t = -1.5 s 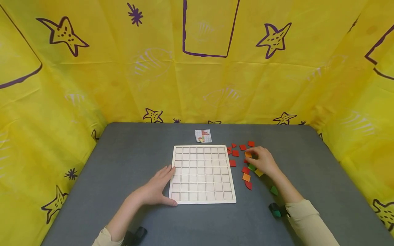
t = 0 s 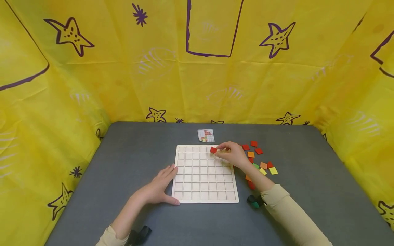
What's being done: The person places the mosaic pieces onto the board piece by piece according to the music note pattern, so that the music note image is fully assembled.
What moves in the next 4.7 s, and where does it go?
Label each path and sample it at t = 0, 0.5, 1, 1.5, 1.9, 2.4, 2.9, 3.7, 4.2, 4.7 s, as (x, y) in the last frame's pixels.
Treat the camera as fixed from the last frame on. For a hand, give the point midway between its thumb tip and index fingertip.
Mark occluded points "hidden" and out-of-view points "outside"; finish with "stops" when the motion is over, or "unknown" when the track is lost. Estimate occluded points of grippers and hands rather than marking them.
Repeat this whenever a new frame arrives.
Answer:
red square tile: (214, 150) (204, 149) stops
red triangle tile: (236, 145) (236, 145) (236, 145) (236, 145) (236, 145) (237, 145) (237, 145) (218, 145) (210, 148) (210, 149)
right hand: (214, 153) (204, 151) (203, 150) (218, 143) (237, 144) (237, 146) (236, 146) (216, 147) (208, 150) (207, 151)

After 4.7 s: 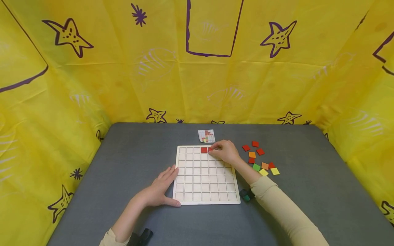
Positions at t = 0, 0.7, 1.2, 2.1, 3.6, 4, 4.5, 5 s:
red square tile: (237, 164) (237, 164) (237, 164) (234, 160) (204, 156) stops
right hand: (208, 151) (226, 150) (236, 162) (234, 163) (204, 158) (225, 154) (246, 152) (248, 151)

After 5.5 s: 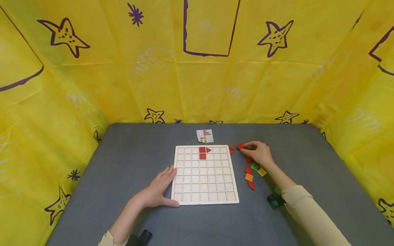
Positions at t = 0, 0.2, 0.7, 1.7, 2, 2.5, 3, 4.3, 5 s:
red square tile: (240, 146) (233, 148) (215, 155) (210, 156) stops
right hand: (241, 149) (234, 151) (216, 157) (218, 153) (228, 150) (231, 152) stops

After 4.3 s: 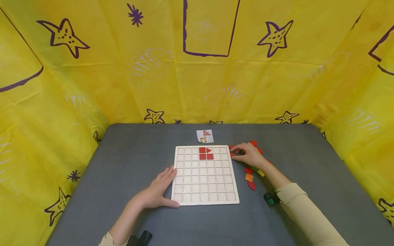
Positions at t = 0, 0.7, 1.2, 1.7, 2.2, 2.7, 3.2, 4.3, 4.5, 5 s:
red triangle tile: (233, 154) (233, 152) (220, 155) (218, 156) stops
red square tile: (248, 171) (248, 171) (248, 171) (248, 171) (248, 171) (248, 171) (248, 171) (247, 170) (244, 167) (219, 166)
right hand: (230, 156) (230, 155) (217, 158) (215, 158) (216, 158) (230, 156) (247, 169) (248, 172) (245, 170) (220, 168)

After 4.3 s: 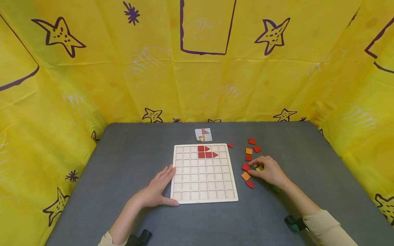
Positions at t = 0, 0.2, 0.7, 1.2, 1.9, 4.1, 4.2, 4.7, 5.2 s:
red square tile: (246, 167) (243, 165) (218, 164) (204, 162) stops
red square tile: (257, 149) (257, 149) (257, 149) (257, 149) (257, 149) (251, 147) (247, 147) (224, 156) (211, 161)
right hand: (247, 170) (244, 168) (218, 167) (204, 164) (203, 163) (253, 150) (249, 151) (225, 159) (212, 164)

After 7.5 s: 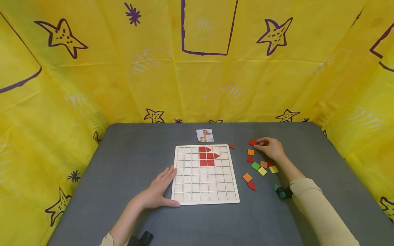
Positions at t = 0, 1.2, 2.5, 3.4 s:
red square tile: (253, 143) (222, 159) (218, 162) (218, 162)
right hand: (255, 145) (223, 161) (233, 148) (233, 148)

